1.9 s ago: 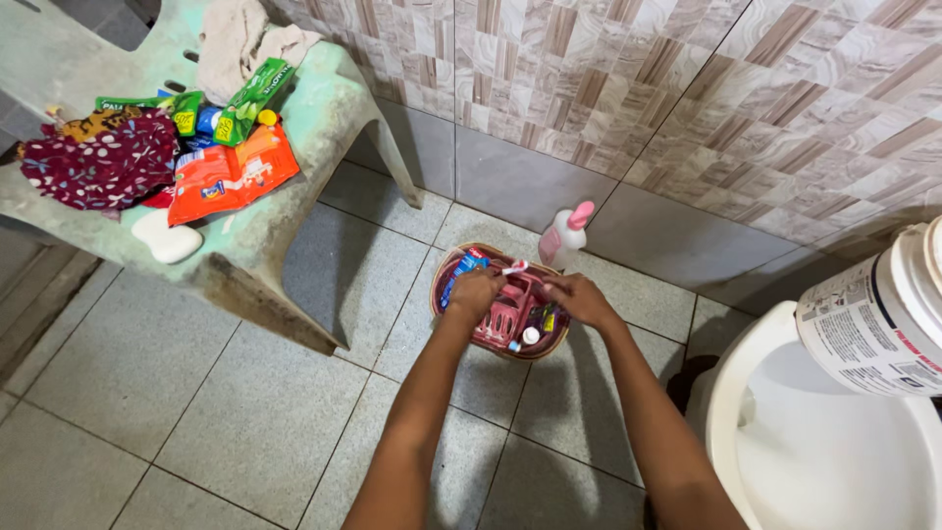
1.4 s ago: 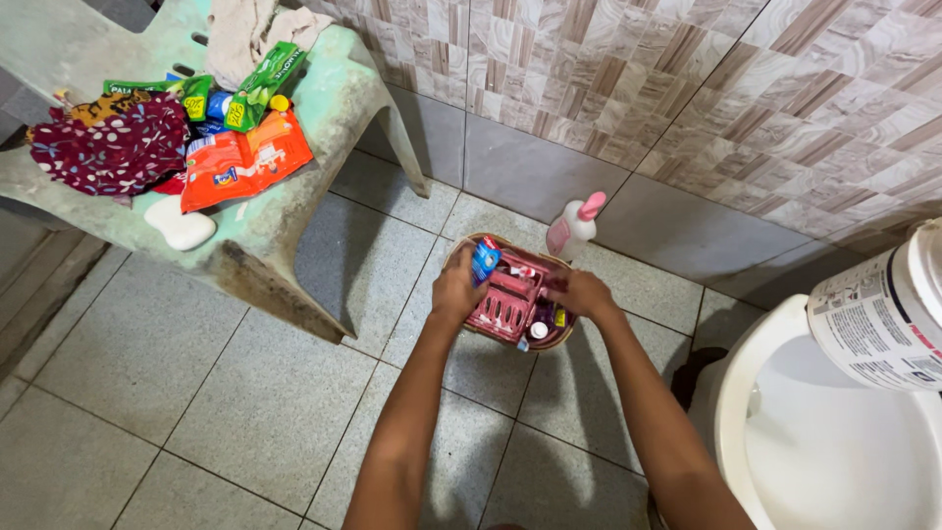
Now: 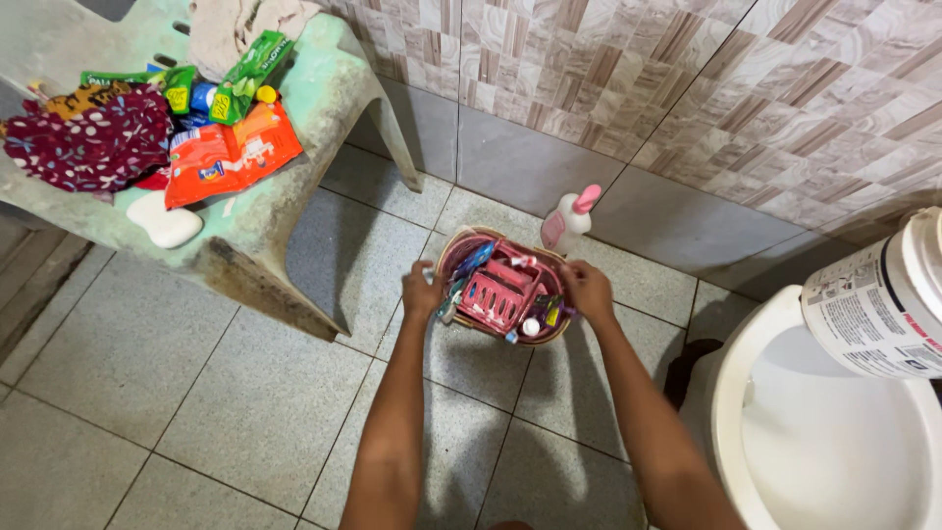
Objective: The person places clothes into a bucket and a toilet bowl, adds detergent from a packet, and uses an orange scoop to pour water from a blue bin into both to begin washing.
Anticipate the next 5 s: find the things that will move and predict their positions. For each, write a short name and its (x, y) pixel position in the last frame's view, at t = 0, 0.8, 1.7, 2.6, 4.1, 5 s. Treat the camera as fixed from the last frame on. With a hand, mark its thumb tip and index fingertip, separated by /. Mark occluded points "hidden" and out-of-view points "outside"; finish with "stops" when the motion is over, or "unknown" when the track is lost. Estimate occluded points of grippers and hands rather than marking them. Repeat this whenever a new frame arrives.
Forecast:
tan-rimmed oval basket: (503, 287) (438, 309) stops
pink plastic toiletry caddy: (499, 291) (438, 312) (505, 259) (459, 284) (447, 309) (447, 309)
green sachet strip: (240, 79) (240, 79) (240, 79) (240, 79) (240, 79) (173, 66)
left hand: (440, 273)/(426, 260) (390, 334)/(353, 313) (459, 306)/(451, 299) (434, 338)/(420, 330) (382, 272)/(384, 247) (306, 191)/(284, 158)
right hand: (565, 270)/(567, 268) (491, 302)/(490, 268) (569, 243)/(572, 235) (522, 270)/(522, 255) (421, 203)/(410, 184) (197, 48)/(201, 27)

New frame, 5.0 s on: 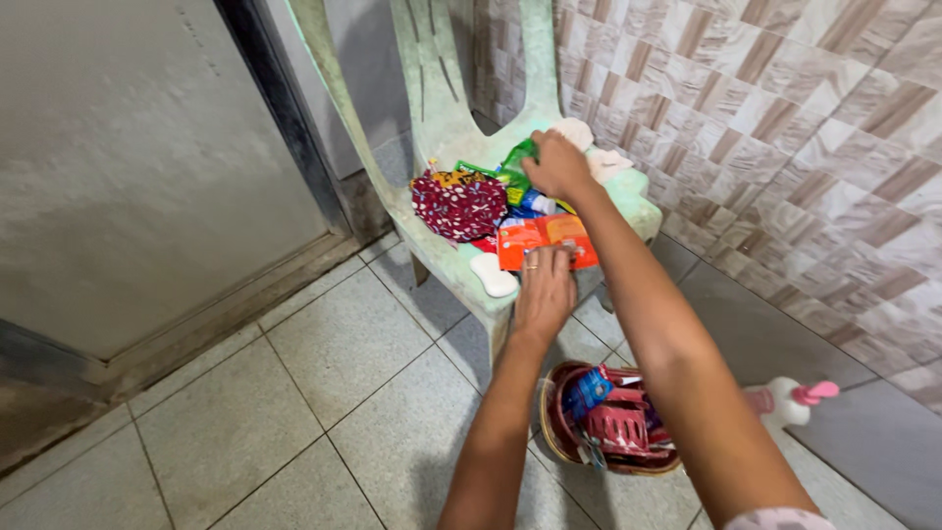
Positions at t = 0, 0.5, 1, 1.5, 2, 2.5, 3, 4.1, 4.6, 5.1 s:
green sachet strip: (517, 162) (514, 165) (694, 317) (686, 405) (679, 393) (662, 395) (645, 413) stops
blue and pink sachet pack: (550, 236) (550, 236) (550, 236) (550, 236) (550, 236) (550, 236) (550, 236) (550, 236) (534, 218) (523, 205)
left hand: (567, 277)/(567, 248) (566, 271)/(566, 248) (619, 355)/(630, 315) (657, 375)/(658, 373) (625, 384)/(620, 374) (616, 382)/(607, 367) (612, 382)/(604, 358) (588, 327)/(596, 301) (565, 287)/(567, 262) (583, 292)/(592, 260)
right hand: (530, 154)/(538, 142) (534, 174)/(535, 153) (701, 318)/(710, 320) (684, 395)/(693, 392) (683, 388)/(695, 373) (670, 397)/(679, 380) (641, 410)/(654, 398) (636, 306)/(638, 290) (516, 235)/(506, 225) (487, 241)/(491, 220)

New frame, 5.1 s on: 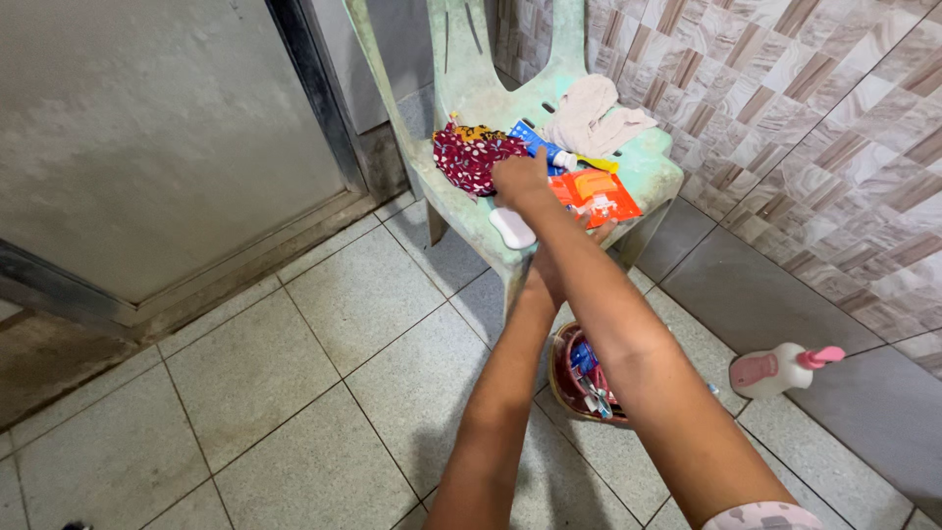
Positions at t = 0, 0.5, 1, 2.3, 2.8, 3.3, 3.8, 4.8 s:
blue and pink sachet pack: (540, 166) (561, 146) (713, 328) (607, 345) (592, 365) stops
white soap bar: (512, 227) (512, 227) (512, 227) (512, 227) (512, 227) (512, 227) (496, 242) (625, 385)
maroon floral shower cap: (474, 158) (495, 149) (487, 193) stops
left hand: (597, 259)/(608, 227) (583, 248)/(593, 230) (597, 350)/(611, 333) (569, 399)/(578, 381) (584, 376)/(575, 347) (560, 350)/(556, 317) (481, 255)/(480, 231) (584, 360)/(594, 342)
right hand: (500, 204)/(505, 183) (596, 111)/(604, 104) (755, 320)/(759, 320) (613, 340)/(620, 316) (587, 374)/(592, 345) (589, 355)/(598, 335) (487, 253)/(505, 222) (632, 382)/(629, 376)

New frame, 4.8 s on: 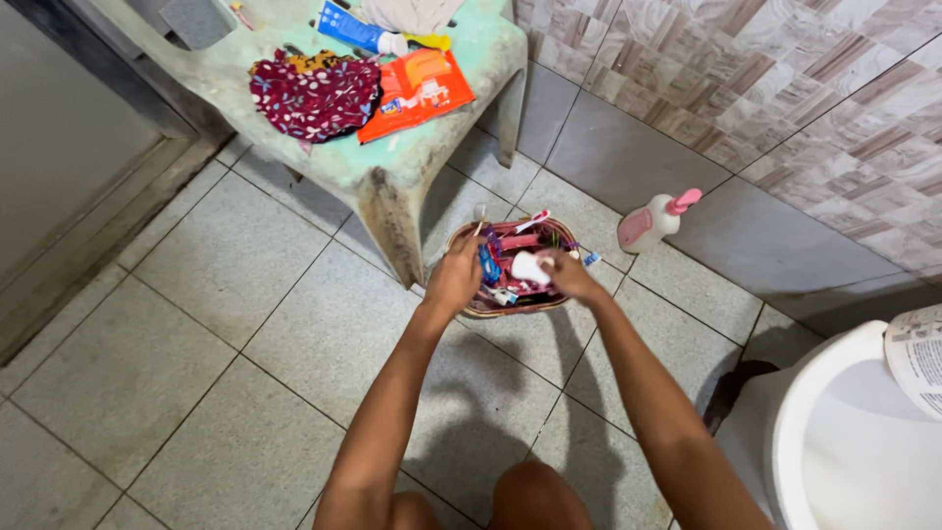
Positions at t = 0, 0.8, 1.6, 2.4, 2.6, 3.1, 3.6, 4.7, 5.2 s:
white soap bar: (530, 268) (511, 277) stops
blue toothpaste tube: (358, 32) (358, 32) (354, 34) outside (343, 3) (492, 198) (438, 237) (476, 233) (476, 233)
yellow and black toothbrush: (428, 40) (428, 40) hidden (386, 5) (377, 27) (523, 224) (520, 245) (476, 251) (476, 251)
left hand: (478, 258)/(483, 237) (400, 148)/(381, 104) (415, 141)/(401, 97) (418, 141)/(405, 97) (419, 142)/(409, 95) (493, 211)/(514, 167) (456, 242)/(448, 228) (458, 278)/(450, 259) (460, 294)/(447, 284)
right hand: (539, 263)/(537, 258) (433, 98)/(419, 71) (392, 43)/(413, 33) outside (398, 3)/outside (539, 199)/(535, 190) (527, 260)/(520, 251) (506, 257)/(499, 238) (534, 297)/(534, 286)

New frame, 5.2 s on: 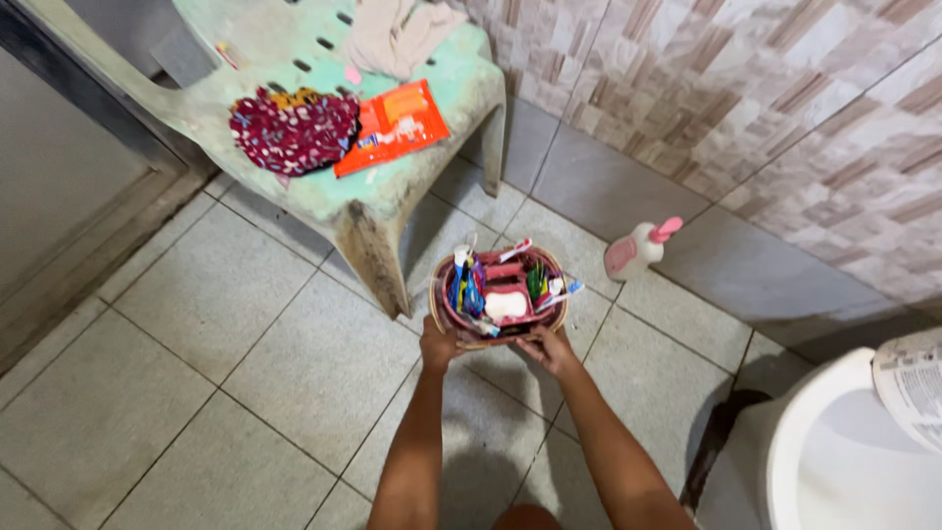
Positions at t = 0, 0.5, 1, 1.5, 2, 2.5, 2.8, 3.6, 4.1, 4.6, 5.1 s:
tan-rimmed oval basket: (499, 299) (534, 297) (567, 167) outside outside (354, 57) (348, 51) outside stops
pink plastic toiletry caddy: (503, 289) (539, 282) (577, 130) outside outside (356, 39) (351, 30) outside stops
beige washcloth: (397, 35) (397, 35) (397, 35) (412, 22) (425, 11) (472, 22) outside outside outside outside outside
left hand: (453, 324)/(440, 314) (465, 317)/(454, 286) (397, 205)/(386, 189) (255, 51)/(228, 28) (247, 86)/(224, 73) (305, 118)/(285, 111) (303, 116)/(277, 126) outside outside outside outside
right hand: (529, 328)/(528, 316) (565, 344)/(554, 334) (632, 241)/(611, 233) outside (403, 87)/(391, 44) (484, 43)/(487, 24) outside outside outside outside outside

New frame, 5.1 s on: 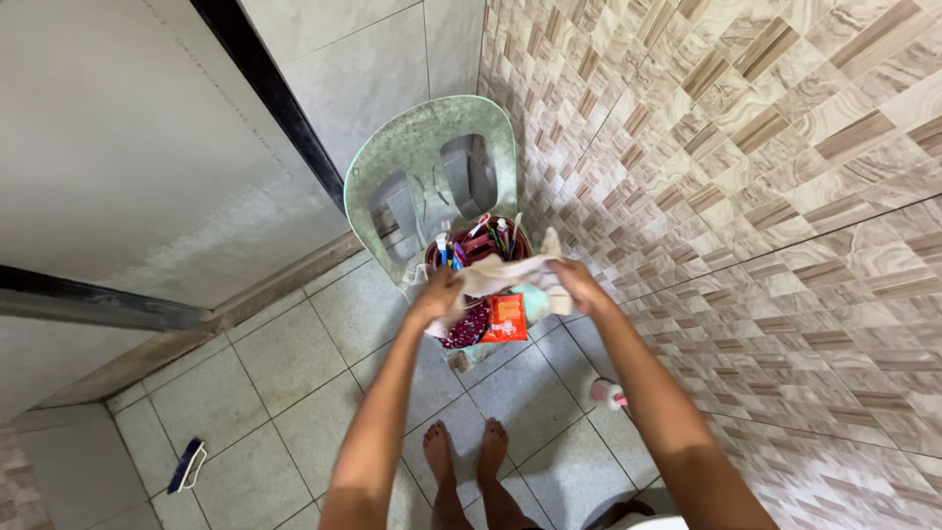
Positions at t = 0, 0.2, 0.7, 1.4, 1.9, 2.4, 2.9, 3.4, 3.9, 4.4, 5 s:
beige washcloth: (502, 280) (506, 307) (508, 300) (521, 332) (527, 277) (531, 277) (494, 267) (493, 276) stops
white pump bottle with pink top: (608, 395) (608, 395) (608, 395) (608, 395) (608, 395) (608, 395) (608, 395) (608, 395) (608, 395) (606, 403) (585, 413)
left hand: (462, 278)/(454, 277) (506, 278)/(514, 273) (475, 288)/(479, 277) (490, 335)/(482, 308) (504, 291)/(495, 289) (513, 310)/(515, 293) (467, 299)/(470, 283) (514, 376)/(522, 359) (555, 411)/(565, 395) (540, 387)/(548, 373) (525, 394)/(530, 379)
right hand: (547, 263)/(541, 265) (501, 308)/(496, 273) (550, 296)/(544, 289) (552, 340)/(578, 296) (547, 274)/(554, 271) (532, 281)/(535, 277) (499, 283)/(493, 274) (573, 401)/(578, 381) (600, 438)/(604, 418) (603, 413)/(609, 395) (597, 403)/(597, 395)

